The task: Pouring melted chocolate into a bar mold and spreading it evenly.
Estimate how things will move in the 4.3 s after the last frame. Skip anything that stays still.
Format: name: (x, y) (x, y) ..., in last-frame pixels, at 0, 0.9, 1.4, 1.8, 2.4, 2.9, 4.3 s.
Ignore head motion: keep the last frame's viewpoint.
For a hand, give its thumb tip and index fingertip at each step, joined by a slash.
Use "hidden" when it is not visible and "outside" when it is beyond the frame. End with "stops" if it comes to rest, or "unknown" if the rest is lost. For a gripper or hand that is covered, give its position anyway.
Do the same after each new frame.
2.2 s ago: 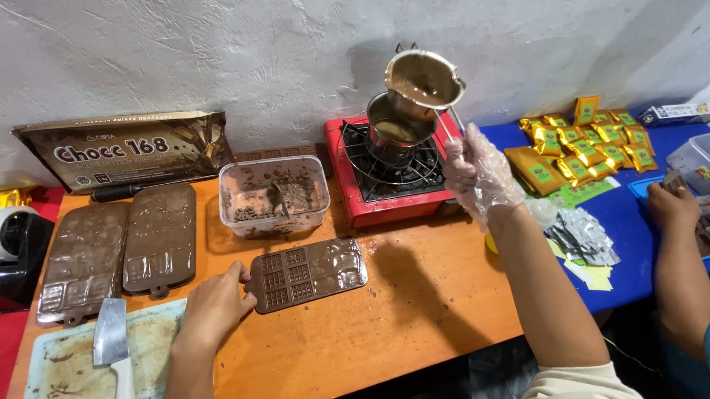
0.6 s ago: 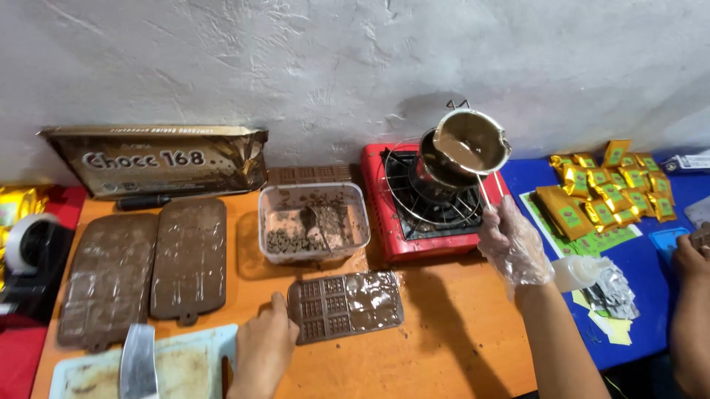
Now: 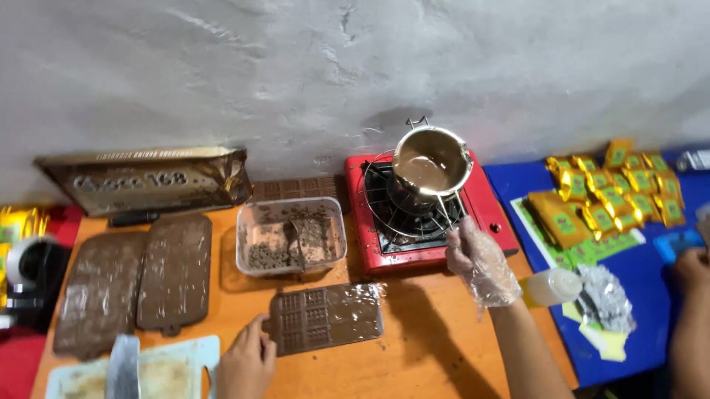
steel melting pot with wire handle: (432, 163) (445, 158) (448, 156) (450, 153) (454, 147) (458, 150) (440, 157)
clear plastic container with chocolate bits: (291, 236) (291, 236) (258, 239) (249, 238) stops
left hand: (265, 341)/(267, 320) (232, 278)/(225, 266) (201, 268)/(199, 251) (190, 265)/(188, 249) (191, 276)/(187, 256) (263, 332)/(266, 313) (268, 352)/(271, 322)
right hand: (466, 219)/(457, 248) (480, 212)/(463, 241) (483, 212)/(466, 240) (484, 208)/(470, 241) (487, 207)/(466, 235) (490, 207)/(476, 234) (475, 216)/(459, 247)

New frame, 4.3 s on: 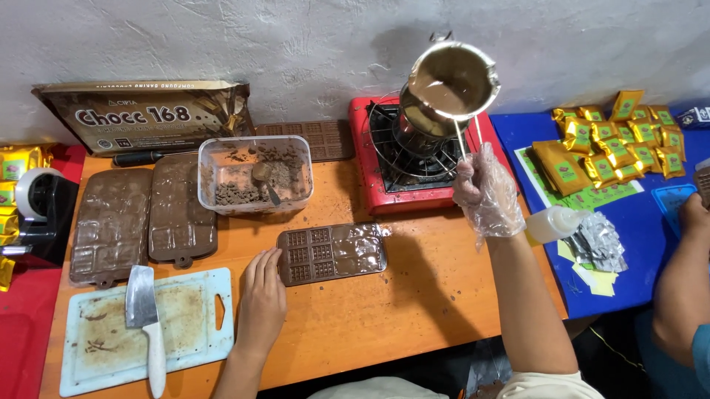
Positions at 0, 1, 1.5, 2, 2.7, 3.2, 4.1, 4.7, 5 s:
steel melting pot with wire handle: (453, 82) (421, 111) (361, 175) (440, 88) (453, 71) (457, 71) (448, 84) (462, 71) (460, 70)
right hand: (483, 144)/(466, 175) (472, 172)/(456, 212) (412, 224)/(409, 258) (487, 150)/(480, 189) (482, 137)/(468, 169) (485, 137)/(465, 169) (480, 144)/(463, 172) (493, 136)/(474, 168) (486, 140)/(469, 171)

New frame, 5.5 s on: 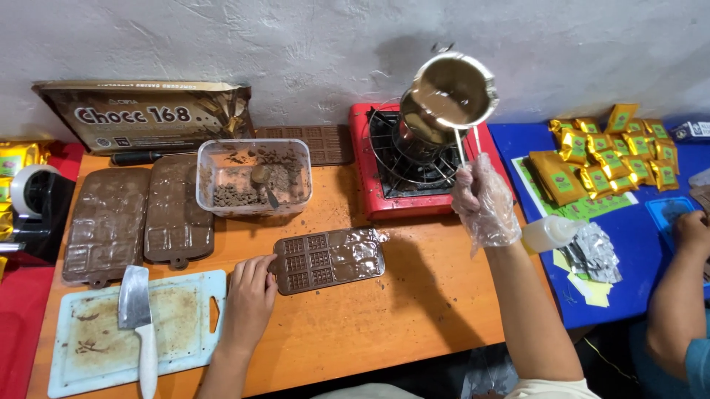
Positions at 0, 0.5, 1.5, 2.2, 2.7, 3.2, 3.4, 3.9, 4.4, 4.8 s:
steel melting pot with wire handle: (454, 92) (448, 91) (454, 87) (361, 162) (345, 192) (344, 201) (344, 201) (334, 200) (329, 204) (331, 205)
right hand: (482, 153)/(465, 184) (474, 153)/(463, 182) (478, 152)/(465, 182) (415, 206)/(404, 243) (396, 237)/(394, 269) (396, 252)/(398, 276) (398, 254)/(399, 277) (389, 245)/(391, 267) (390, 245)/(396, 268) (393, 248)/(398, 268)

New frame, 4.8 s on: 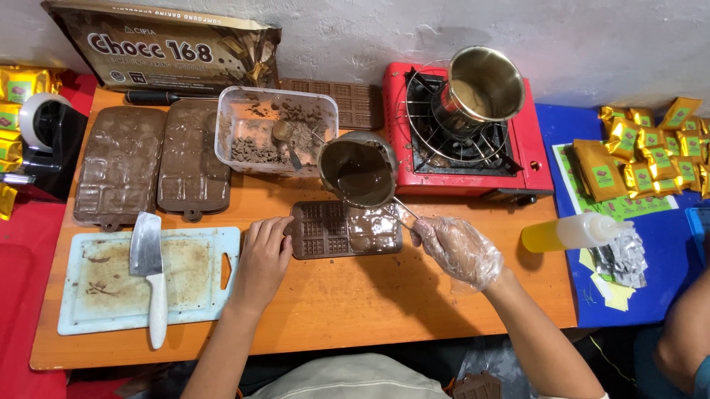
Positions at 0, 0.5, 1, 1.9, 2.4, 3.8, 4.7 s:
steel melting pot with wire handle: (357, 171) (356, 173) (353, 176) (357, 174) (364, 172) (370, 172) (352, 196)
right hand: (419, 224)/(420, 246) (417, 227)/(421, 245) (413, 227)/(422, 245) (419, 229)/(424, 244) (426, 222)/(427, 246) (437, 218)/(435, 253) (423, 247)/(429, 261)

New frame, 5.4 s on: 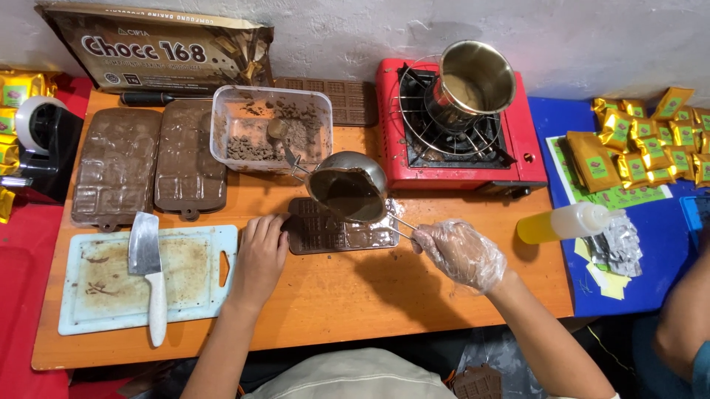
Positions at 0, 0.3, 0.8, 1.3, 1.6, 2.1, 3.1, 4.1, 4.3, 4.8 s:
steel melting pot with wire handle: (347, 187) (356, 190) (355, 188) (350, 188) (360, 179) (364, 181) (345, 215) (363, 202) (371, 194) (382, 166)
right hand: (419, 236)/(423, 250) (428, 238)/(431, 256) (425, 237)/(431, 253) (419, 234)/(424, 251) (429, 220)/(429, 247) (441, 224)/(439, 257) (420, 256)/(428, 266) (432, 233)/(433, 260) (439, 227)/(436, 258) (461, 202)/(460, 244)

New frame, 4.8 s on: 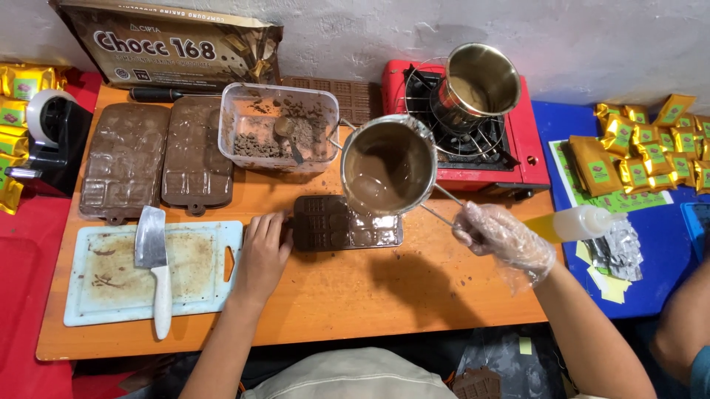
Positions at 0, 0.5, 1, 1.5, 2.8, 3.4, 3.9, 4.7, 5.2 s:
steel melting pot with wire handle: (388, 165) (351, 159) (332, 165) (328, 168) (325, 168) (320, 166) (327, 169) (333, 169) (323, 167)
right hand: (466, 202)/(464, 244) (417, 209)/(414, 229) (397, 211)/(405, 229) (396, 212)/(402, 231) (396, 212)/(403, 230) (390, 214)/(400, 229) (396, 215)/(405, 230) (402, 215)/(410, 229) (394, 213)/(404, 227)

